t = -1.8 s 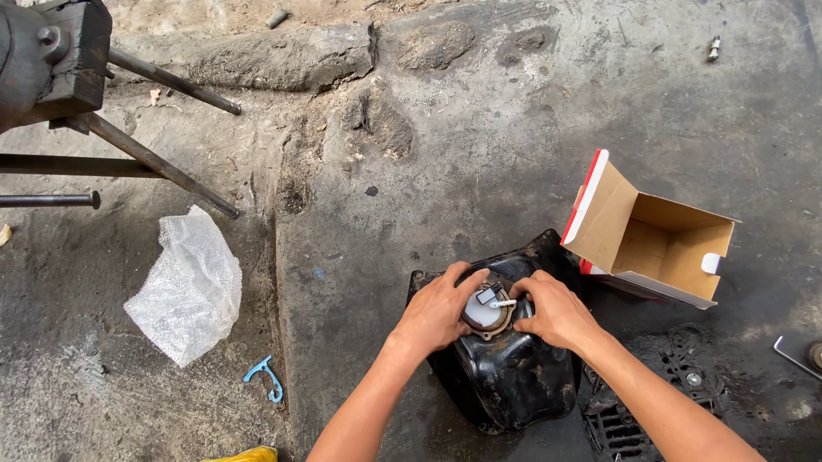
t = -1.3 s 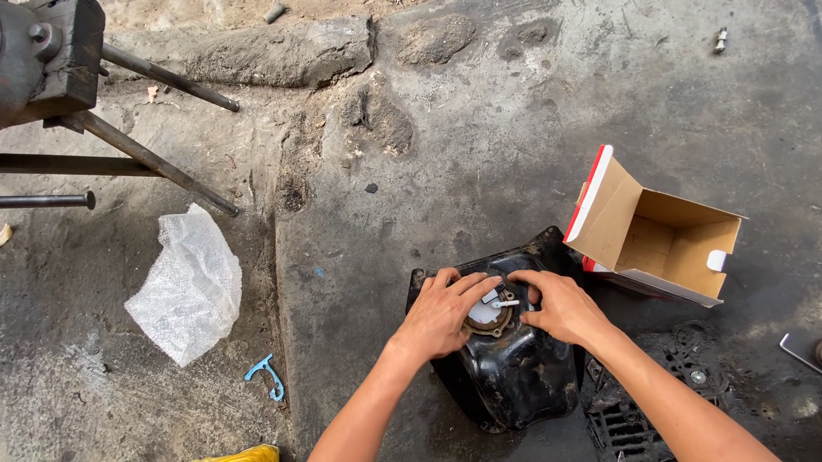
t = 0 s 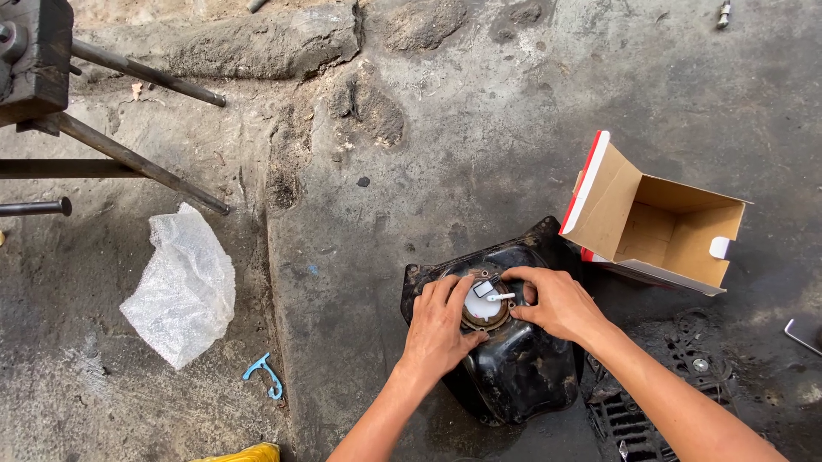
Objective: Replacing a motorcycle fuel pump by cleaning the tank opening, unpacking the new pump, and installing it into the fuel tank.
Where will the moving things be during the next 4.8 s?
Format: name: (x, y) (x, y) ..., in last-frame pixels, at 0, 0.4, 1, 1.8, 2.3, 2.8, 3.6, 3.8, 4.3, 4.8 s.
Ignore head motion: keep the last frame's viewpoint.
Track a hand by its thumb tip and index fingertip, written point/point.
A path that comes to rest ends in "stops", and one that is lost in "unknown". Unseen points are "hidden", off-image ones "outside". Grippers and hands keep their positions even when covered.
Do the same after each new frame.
right hand: (519, 317)/(508, 281) (525, 313)/(508, 285) (525, 312)/(512, 284) (523, 313)/(512, 293) (502, 297)/(495, 273) (492, 305)/(489, 288) (492, 302)/(500, 292) (491, 300)/(500, 293) (485, 293)/(483, 293) (490, 293)/(488, 294)

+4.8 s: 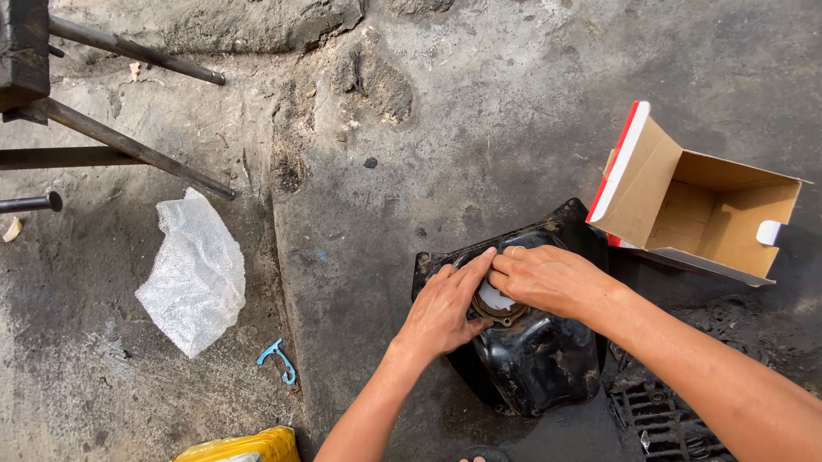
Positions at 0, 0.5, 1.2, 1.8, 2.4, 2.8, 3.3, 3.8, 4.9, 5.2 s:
left hand: (484, 326)/(489, 246) (487, 330)/(489, 245) (492, 329)/(488, 247) (501, 330)/(481, 252) (489, 332)/(489, 264) (482, 329)/(494, 266) (503, 325)/(498, 259) (506, 328)/(481, 263) (486, 323)/(487, 259) (488, 332)/(484, 272)
right hand: (508, 276)/(507, 277) (506, 283)/(497, 282) (501, 286)/(493, 286) (506, 289)/(490, 283) (532, 303)/(523, 274) (533, 304)/(524, 278) (535, 284)/(519, 262) (532, 278)/(519, 260) (531, 289)/(519, 265) (532, 299)/(519, 277)

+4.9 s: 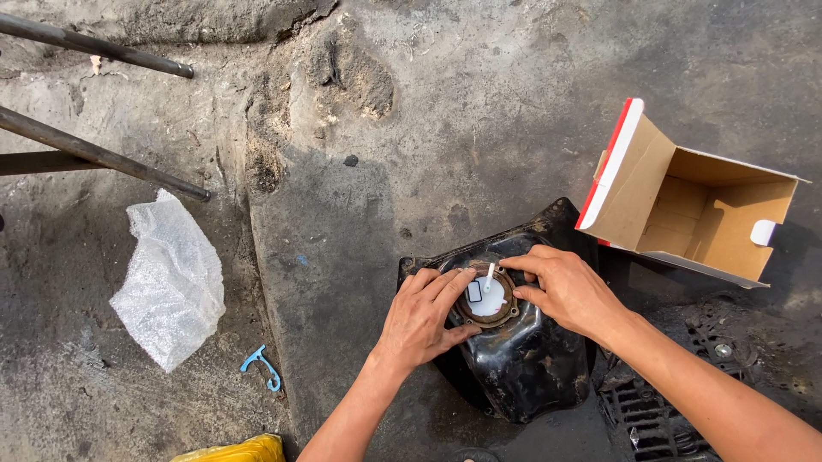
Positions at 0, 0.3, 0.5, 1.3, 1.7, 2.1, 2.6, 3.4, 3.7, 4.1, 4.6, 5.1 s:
white fuel pump: (485, 296) (486, 306) (485, 305) (482, 305) (482, 306) (481, 305) (481, 303) (470, 306) stops
rusty metal retaining ring: (488, 298) (488, 307) (487, 306) (484, 307) stops
left hand: (475, 330)/(472, 265) (477, 340)/(470, 279) (474, 339)/(459, 277) (473, 337)/(464, 273) (487, 344)/(482, 285) (484, 341)/(471, 271) (487, 340)/(472, 268) (472, 337)/(471, 278) stops
right hand: (520, 293)/(507, 267) (521, 303)/(507, 280) (520, 302)/(508, 280) (517, 301)/(505, 278) (514, 302)/(502, 279) (515, 304)/(503, 279) (516, 300)/(504, 277) (730, 379)/(742, 388) (651, 379)/(653, 379) (639, 375)/(640, 375) (585, 369)/(583, 364) (546, 342)/(546, 336)

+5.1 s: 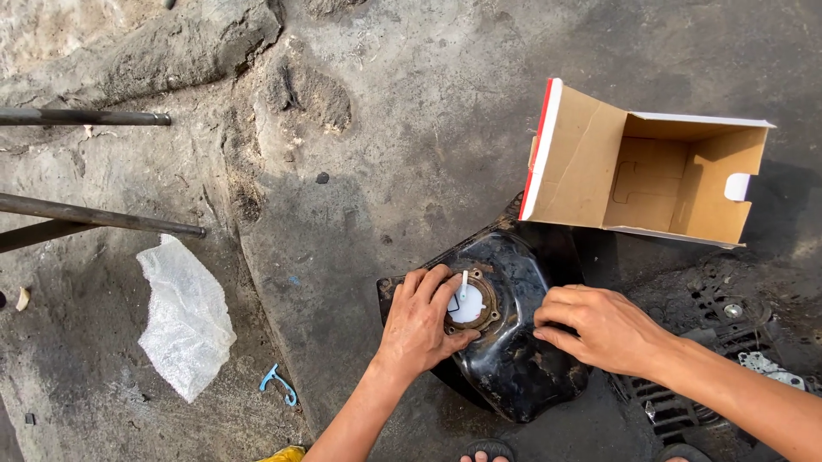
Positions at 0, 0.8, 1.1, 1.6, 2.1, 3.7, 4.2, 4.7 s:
white fuel pump: (465, 303) (470, 240) (473, 250) (479, 271) (487, 299) hidden hidden hidden
rusty metal retaining ring: (470, 304) (474, 238) (479, 249) (489, 270) (501, 298) hidden hidden hidden
left hand: (471, 335)/(458, 277) (658, 404)/(683, 391) (677, 392)/(720, 408) unknown
right hand: (544, 333)/(544, 326) (750, 356)/(750, 351) outside outside outside outside outside outside

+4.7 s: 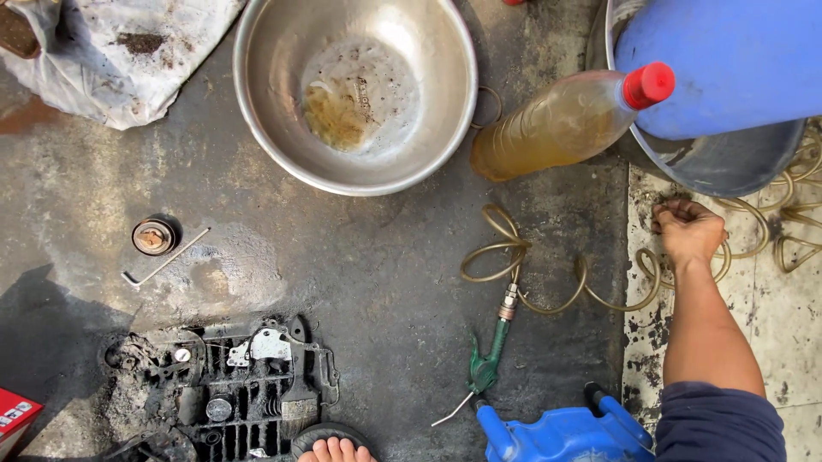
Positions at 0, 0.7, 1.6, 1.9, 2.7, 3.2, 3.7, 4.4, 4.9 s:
L-shaped hex key: (168, 259) (168, 259) (168, 259) (168, 259) (168, 259) (168, 259) (168, 259) (215, 219) outside
handful of small bolts: (673, 212) (648, 214) (549, 218) (561, 211) (538, 268) (415, 311) (236, 375) outside outside
left hand: (327, 417)/(324, 425) (368, 442)/(360, 445) (303, 393)/(281, 361) (331, 376)/(313, 351) (251, 324)/(256, 355) (220, 332)/(237, 345) (229, 355)/(246, 366) outside outside
right hand: (694, 211)/(696, 214) (646, 199)/(654, 195) (552, 232)/(543, 210) (558, 221)/(558, 200) (529, 287)/(538, 273) (542, 225)/(541, 221) (257, 400)/(245, 379) (232, 236)/(244, 243) outside

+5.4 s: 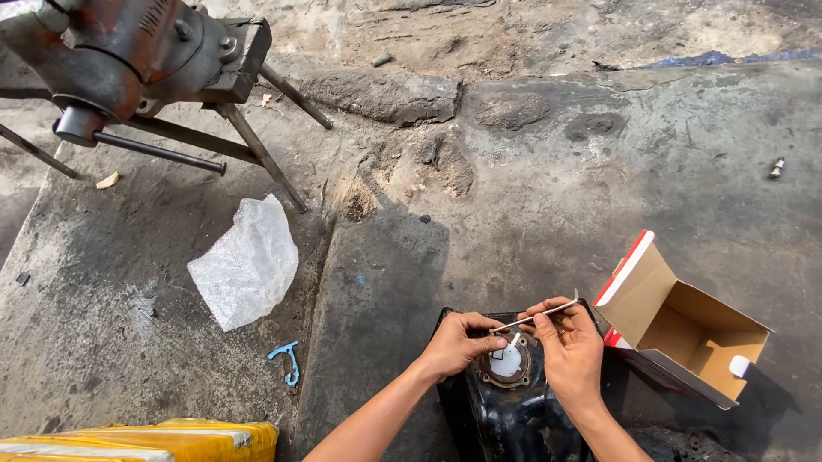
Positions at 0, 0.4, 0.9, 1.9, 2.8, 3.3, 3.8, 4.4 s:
L-shaped hex key: (537, 314) (523, 324) (552, 317) (537, 342) stops
single small bolt: (495, 330) (489, 334) (520, 330) (516, 343) stops
left hand: (504, 344)/(505, 332) (501, 342)/(504, 333) (528, 344)/(516, 332) (494, 388)/(495, 332) (481, 390)/(492, 333) (486, 390)/(486, 341) stops
right hand: (538, 319)/(544, 306) (524, 328)/(524, 317) (544, 324)/(548, 314) (524, 345)/(521, 335) (542, 350)/(519, 335) (520, 339)/(522, 345) (545, 351)/(537, 340) (542, 324)/(520, 315)

